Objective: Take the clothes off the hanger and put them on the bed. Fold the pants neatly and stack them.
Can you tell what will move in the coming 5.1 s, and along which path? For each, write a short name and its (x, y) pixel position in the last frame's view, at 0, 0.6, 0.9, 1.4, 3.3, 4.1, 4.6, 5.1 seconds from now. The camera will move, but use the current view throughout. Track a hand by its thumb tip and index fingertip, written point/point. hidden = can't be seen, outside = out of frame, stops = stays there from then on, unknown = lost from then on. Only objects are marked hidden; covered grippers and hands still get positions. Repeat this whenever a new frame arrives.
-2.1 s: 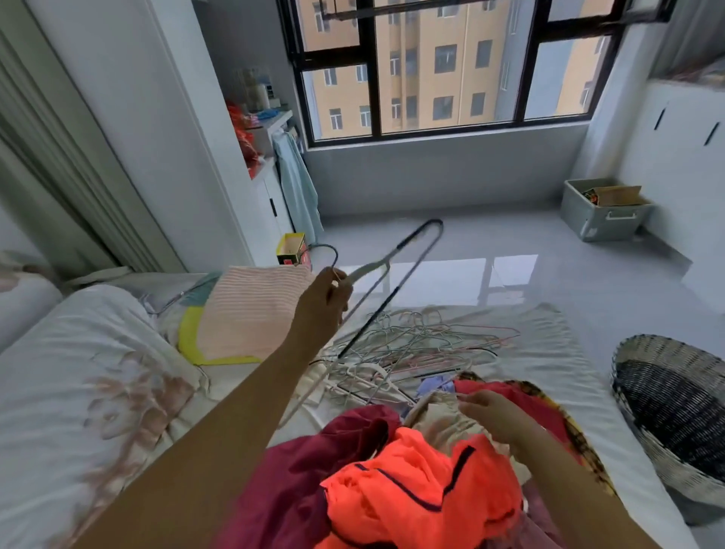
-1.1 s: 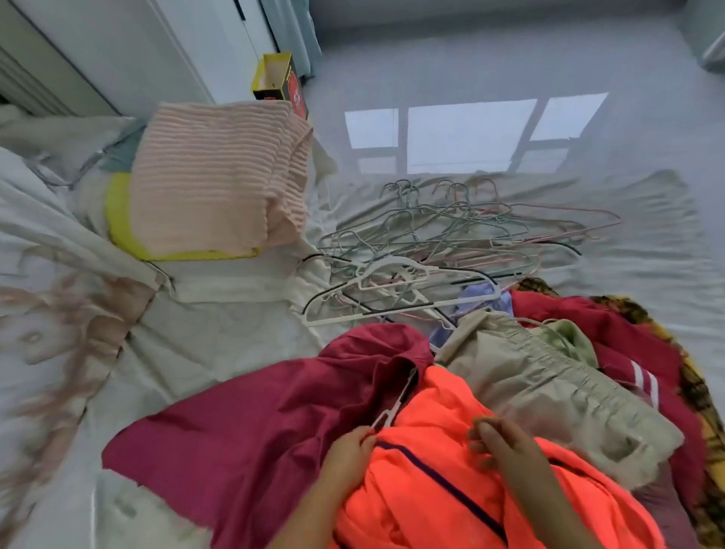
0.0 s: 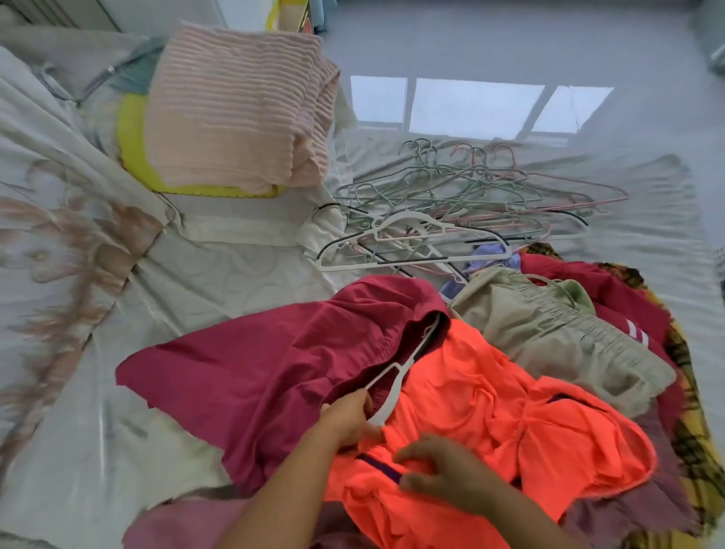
white hanger with black shoulder strips: (391, 394) (388, 295) (408, 274) (281, 167) (382, 269) stops
maroon pants: (283, 374) (323, 420) (325, 409) (208, 452) (450, 400) outside hidden hidden
left hand: (383, 428)/(372, 407) (404, 337)/(395, 341) (511, 259)/(406, 294) unknown
right hand: (391, 484)/(382, 465) (427, 486)/(417, 457) (606, 310)/(613, 280) (665, 185)/(599, 220) (552, 326)/(533, 309) unknown

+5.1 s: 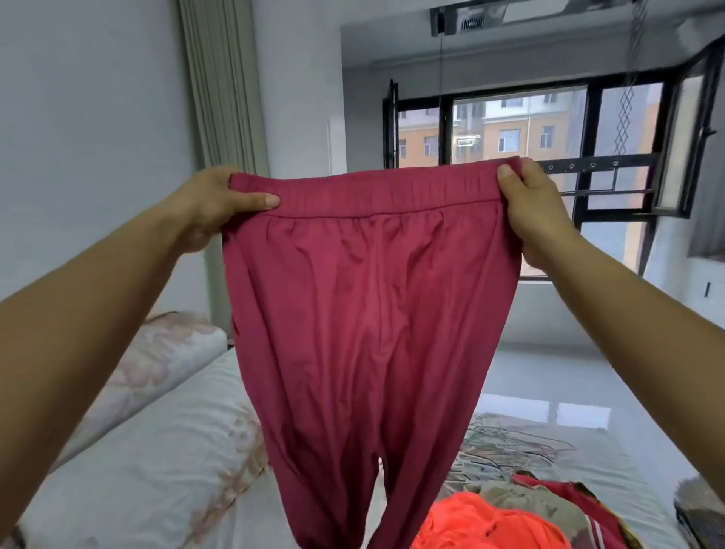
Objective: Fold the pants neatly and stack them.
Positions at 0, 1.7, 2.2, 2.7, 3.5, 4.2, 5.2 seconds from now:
maroon pants: (368, 351) outside outside (543, 548) (479, 532) (471, 521) (442, 362)
left hand: (284, 202)/(276, 194) (396, 88)/(417, 91) unknown

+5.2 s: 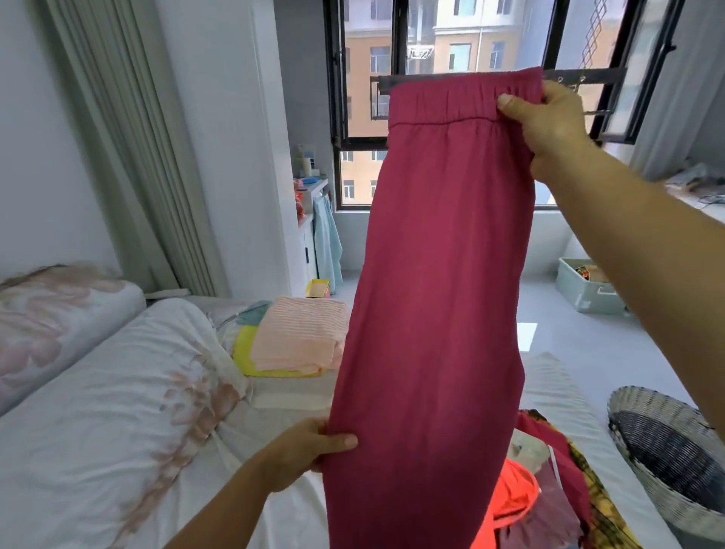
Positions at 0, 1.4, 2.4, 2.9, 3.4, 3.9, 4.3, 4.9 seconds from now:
maroon pants: (436, 340) (401, 505) (382, 417) (266, 340) (270, 460) (278, 472) (280, 488) (276, 488)
left hand: (365, 445)/(369, 427) (347, 498)/(346, 523) (305, 336)/(311, 339) (195, 278)/(203, 278) (184, 482)/(194, 484) (197, 448)/(205, 455) (240, 483)/(215, 515) (235, 481)/(233, 491)
right hand: (494, 101)/(500, 88) (435, 463)/(435, 463) (432, 320)/(423, 322) (327, 273)/(324, 274) (339, 449)/(339, 447) (331, 422)/(332, 422) (322, 464)/(340, 472) (310, 470)/(314, 478)

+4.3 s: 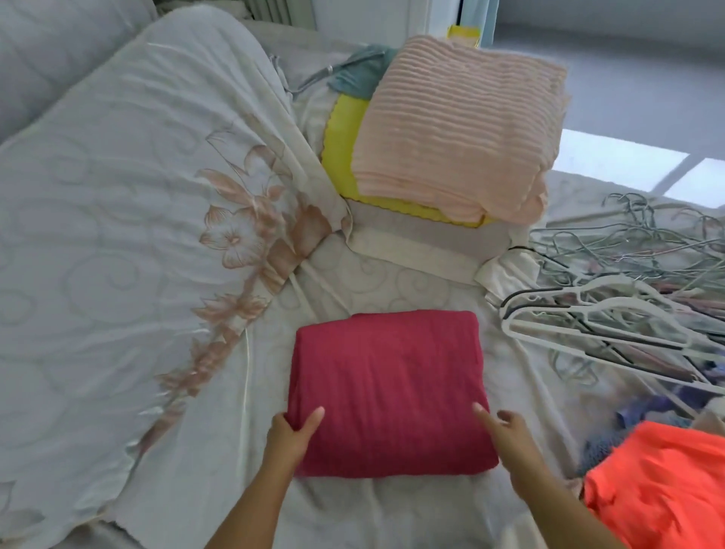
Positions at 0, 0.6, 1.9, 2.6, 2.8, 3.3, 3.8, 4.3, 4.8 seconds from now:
maroon pants: (390, 394) (385, 406) outside outside outside stops
neon orange zip jacket: (663, 487) (663, 487) (663, 487) (663, 487) (663, 487) (663, 487) outside outside outside
left hand: (332, 402)/(296, 416) (325, 404)/(320, 407) outside outside outside outside outside outside unknown
right hand: (472, 405)/(493, 411) (456, 421)/(458, 429) outside outside outside outside outside unknown

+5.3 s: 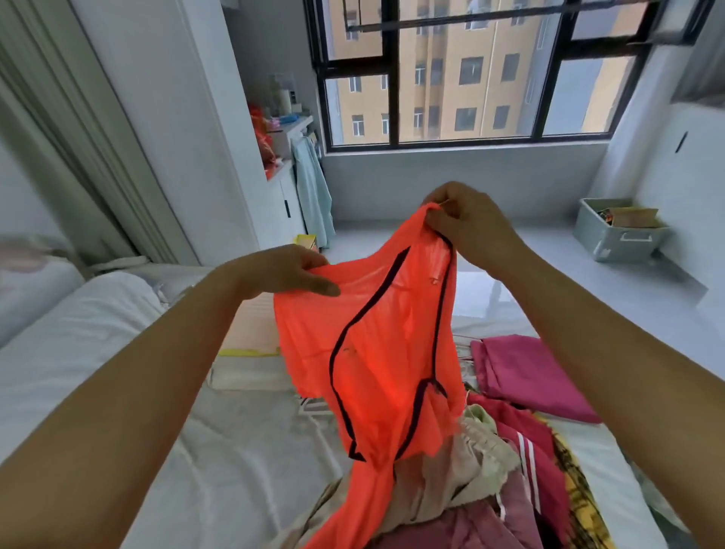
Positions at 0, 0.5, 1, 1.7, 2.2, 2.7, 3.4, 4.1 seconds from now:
neon orange zip jacket: (379, 351) (389, 379) (390, 481) (386, 468) (403, 493) (425, 510) (406, 518) (395, 496)
left hand: (343, 292)/(337, 285) (359, 244)/(355, 235) (393, 510)/(391, 497) (434, 492)/(434, 492) (396, 450)/(395, 462) (352, 451)/(355, 450) (346, 518)/(343, 523) (271, 445)/(275, 446)
right hand: (427, 209)/(420, 208) (464, 261)/(464, 254) (423, 508)/(420, 508) (426, 483)/(440, 509) (463, 487)/(452, 505) (487, 512)/(492, 540) (384, 445)/(392, 446) (406, 394)/(402, 394)

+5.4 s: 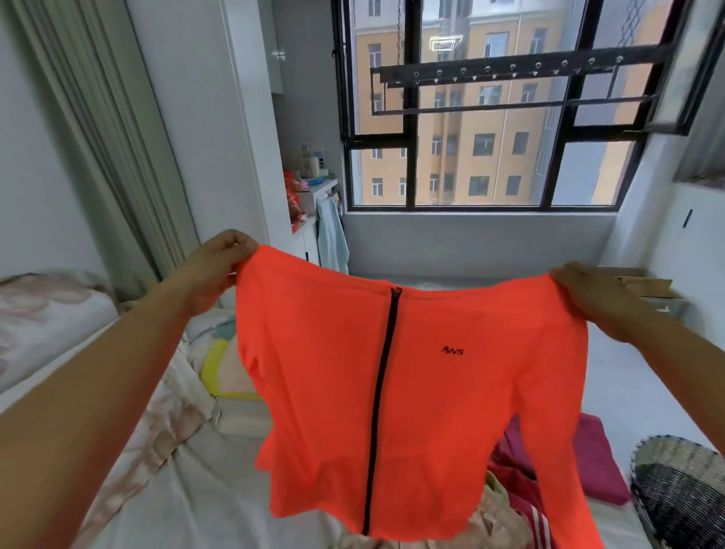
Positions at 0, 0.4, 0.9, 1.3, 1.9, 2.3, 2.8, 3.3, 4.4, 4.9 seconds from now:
neon orange zip jacket: (397, 402) (408, 396) (426, 339) (444, 482) outside outside outside stops
left hand: (256, 244)/(255, 248) (276, 283)/(266, 291) (294, 254)/(289, 260) (327, 510)/(316, 514) outside outside (404, 540)/(403, 541) outside/(367, 547) outside outside
right hand: (547, 269)/(551, 283) (563, 271)/(562, 270) (579, 208)/(581, 210) (578, 480)/(568, 480) outside (460, 548)/(468, 547) (487, 528)/(488, 530) (495, 524)/(500, 517) outside outside/(501, 541)

